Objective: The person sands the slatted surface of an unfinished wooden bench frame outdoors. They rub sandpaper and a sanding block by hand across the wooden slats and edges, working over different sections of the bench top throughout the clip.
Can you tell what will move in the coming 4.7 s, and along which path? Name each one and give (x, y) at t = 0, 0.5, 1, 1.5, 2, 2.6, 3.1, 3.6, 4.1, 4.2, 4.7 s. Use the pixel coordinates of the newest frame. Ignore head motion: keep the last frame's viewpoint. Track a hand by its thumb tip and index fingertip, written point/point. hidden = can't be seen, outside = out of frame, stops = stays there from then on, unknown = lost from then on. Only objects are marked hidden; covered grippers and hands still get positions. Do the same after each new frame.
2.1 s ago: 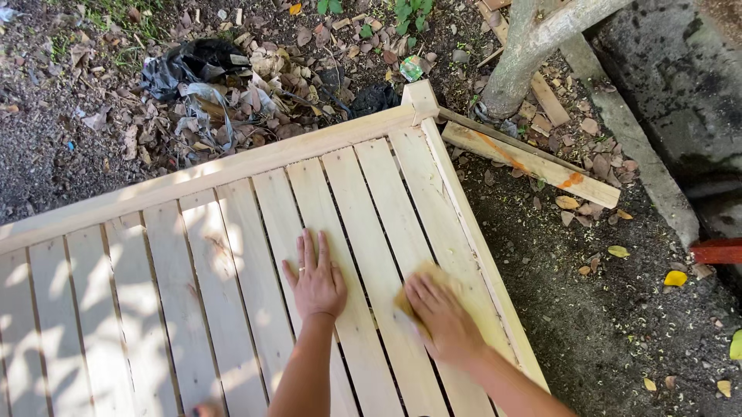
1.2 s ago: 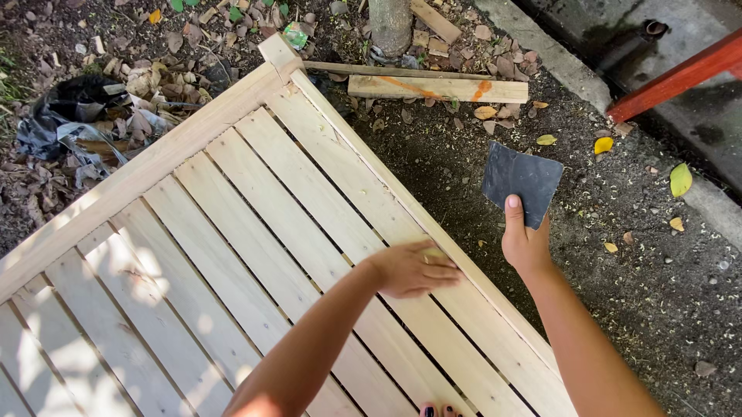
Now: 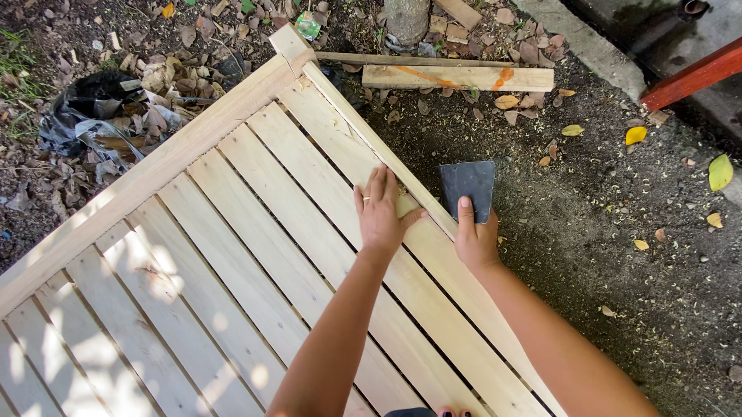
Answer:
sandpaper sheet, yellow on one side and dark gray on the other: (468, 190) (474, 189) (477, 189) (474, 190) (473, 189) (470, 190) (468, 190) (469, 189) (467, 187) (467, 187) (437, 170)
left hand: (428, 213)/(388, 168) (409, 200)/(410, 199) (422, 175)/(424, 142) (398, 206)/(391, 194) (391, 209)/(390, 204) (411, 202)/(411, 199) (412, 171)/(407, 153) (411, 207)/(410, 204) (417, 188)/(415, 188) (434, 176)/(423, 174) (394, 188)/(338, 158)
right hand: (467, 200)/(463, 194) (475, 197)/(468, 194) (476, 196)/(469, 191) (475, 197)/(468, 194) (475, 197)/(468, 194) (472, 196)/(464, 201) (469, 198)/(463, 202) (469, 197)/(463, 203) (467, 195)/(462, 200) (467, 195)/(462, 199) (434, 187)/(437, 190)

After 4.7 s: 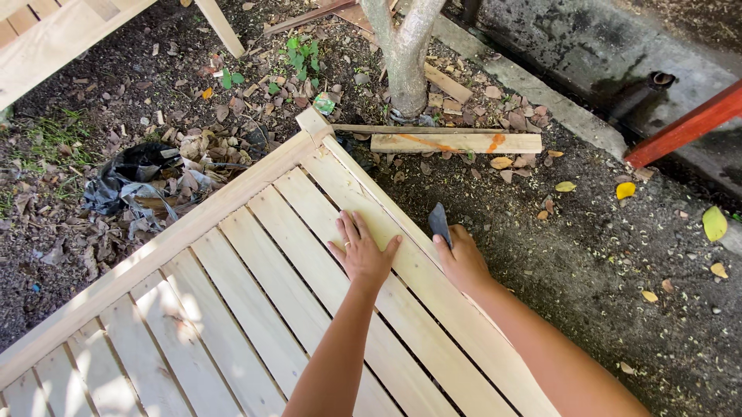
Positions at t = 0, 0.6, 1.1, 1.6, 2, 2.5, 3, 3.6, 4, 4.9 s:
sandpaper sheet, yellow on one side and dark gray on the other: (439, 224) (397, 192) stops
left hand: (401, 240)/(351, 214) (378, 208)/(320, 157) (366, 199)/(339, 164) (333, 173)/(318, 152) (324, 183)/(333, 166) (327, 181)/(336, 169) (353, 210)/(357, 186) (368, 217)/(360, 192) (384, 217)/(364, 188) (374, 181)/(371, 171)
right hand: (437, 239)/(440, 241) (395, 209)/(401, 201) (395, 209)/(401, 211) stops

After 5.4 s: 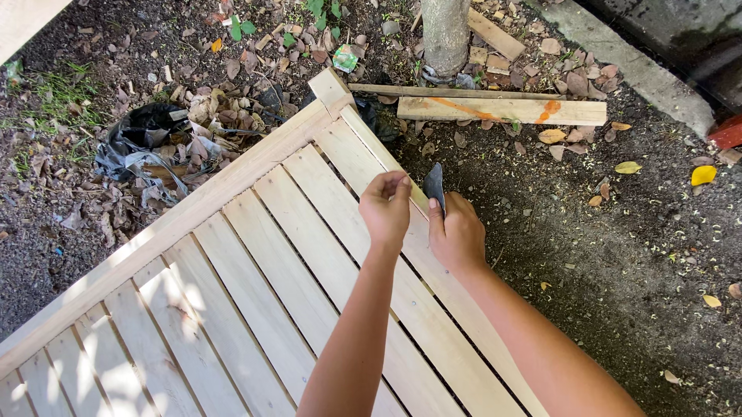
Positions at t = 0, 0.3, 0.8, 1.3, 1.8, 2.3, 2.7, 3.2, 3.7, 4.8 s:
sandpaper sheet, yellow on one side and dark gray on the other: (435, 186) (434, 186) (436, 188) (450, 190) (456, 192) (458, 191) (475, 195) (493, 317) (461, 318) (355, 161)
left hand: (409, 179)/(406, 172) (385, 187)/(374, 161) (411, 231)/(413, 211) (417, 258)/(431, 231) (432, 252)/(432, 245) (436, 243)/(435, 240) (443, 208)/(435, 198) (349, 242)/(330, 215) (335, 212)/(306, 187) (333, 211)/(307, 188)
right hand: (433, 200)/(438, 207) (432, 201)/(437, 208) (435, 200)/(437, 208) (451, 198)/(445, 200) (458, 196)/(451, 209) (460, 196)/(452, 208) (479, 194)/(469, 201) (499, 335)/(467, 308) (442, 340)/(444, 299) (343, 185)/(342, 154)

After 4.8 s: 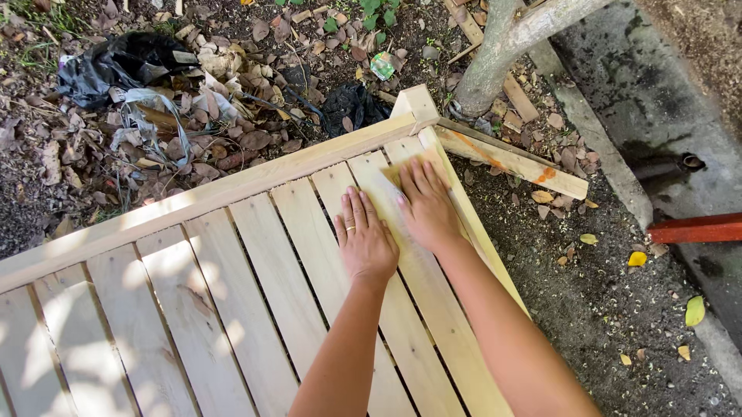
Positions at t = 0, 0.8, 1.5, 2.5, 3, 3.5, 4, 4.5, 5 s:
sandpaper sheet, yellow on one side and dark gray on the other: (417, 180) (429, 192) (484, 319) (488, 314) (450, 262) (460, 301) (447, 290) (412, 225) (434, 271)
left hand: (382, 221)/(359, 192) (382, 220)/(359, 189) (396, 255)/(379, 220) (453, 268)/(448, 270) (383, 231)/(363, 194) (363, 224)/(342, 195) stops
right hand: (399, 199)/(405, 168) (409, 232)/(421, 197) (450, 313)/(493, 292) (464, 302)/(468, 271) (409, 257)/(423, 226) (423, 307)/(423, 270) (418, 302)/(416, 264) (393, 239)/(391, 203) (386, 164)/(392, 156)

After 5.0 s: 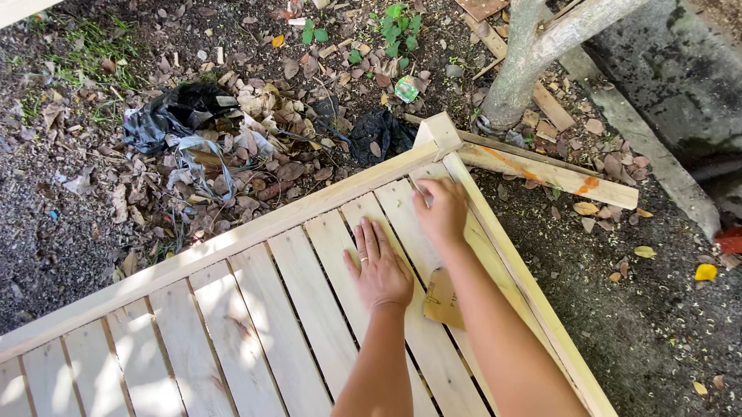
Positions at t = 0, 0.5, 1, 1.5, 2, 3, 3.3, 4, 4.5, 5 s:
sandpaper sheet, yellow on one side and dark gray on the other: (461, 302) (461, 302) (461, 302) (461, 302) (461, 302) (443, 241) (457, 281) (459, 269) (480, 317) (450, 271)
left hand: (392, 254)/(372, 223) (393, 257)/(372, 222) (394, 254)/(372, 221) (392, 255)/(372, 222) (393, 254)/(373, 222) (399, 250)/(373, 221) (394, 255)/(373, 221) (391, 253)/(375, 220) (378, 249)/(356, 218) (373, 247)/(357, 218)
right hand: (413, 191)/(419, 183) (405, 176)/(409, 178) (398, 212)/(408, 199) (417, 206)/(412, 200) (416, 202)/(419, 182) (414, 246)/(417, 214) (431, 289)/(431, 252) (430, 280)/(431, 248) (457, 334)/(448, 291) (431, 289)/(421, 250)

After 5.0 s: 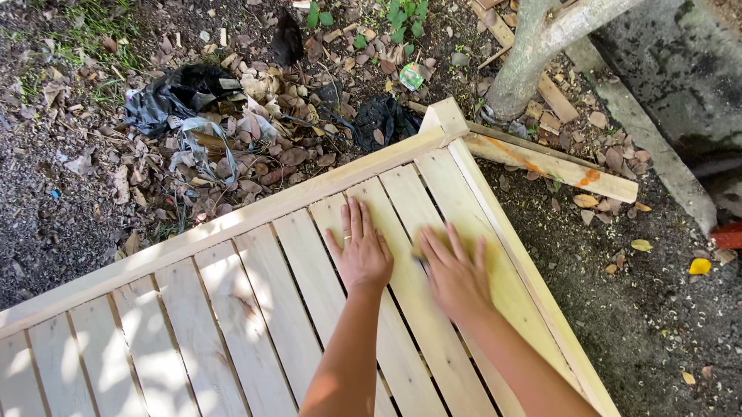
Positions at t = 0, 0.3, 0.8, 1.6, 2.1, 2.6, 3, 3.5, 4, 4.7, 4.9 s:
sandpaper sheet, yellow on one side and dark gray on the other: (452, 255) (440, 246) (430, 221) (431, 219) (419, 192) (460, 271) (451, 238) (434, 186) (480, 301) (486, 305) (453, 238)
right hand: (433, 273)/(423, 234) (417, 262)/(410, 229) (409, 233)/(394, 211) (405, 230)/(399, 204) (395, 202)/(391, 180) (440, 282)/(428, 256) (428, 253)/(423, 226) (411, 200)/(407, 175) (457, 314)/(446, 282) (457, 316)/(448, 286) (428, 251)/(426, 225)

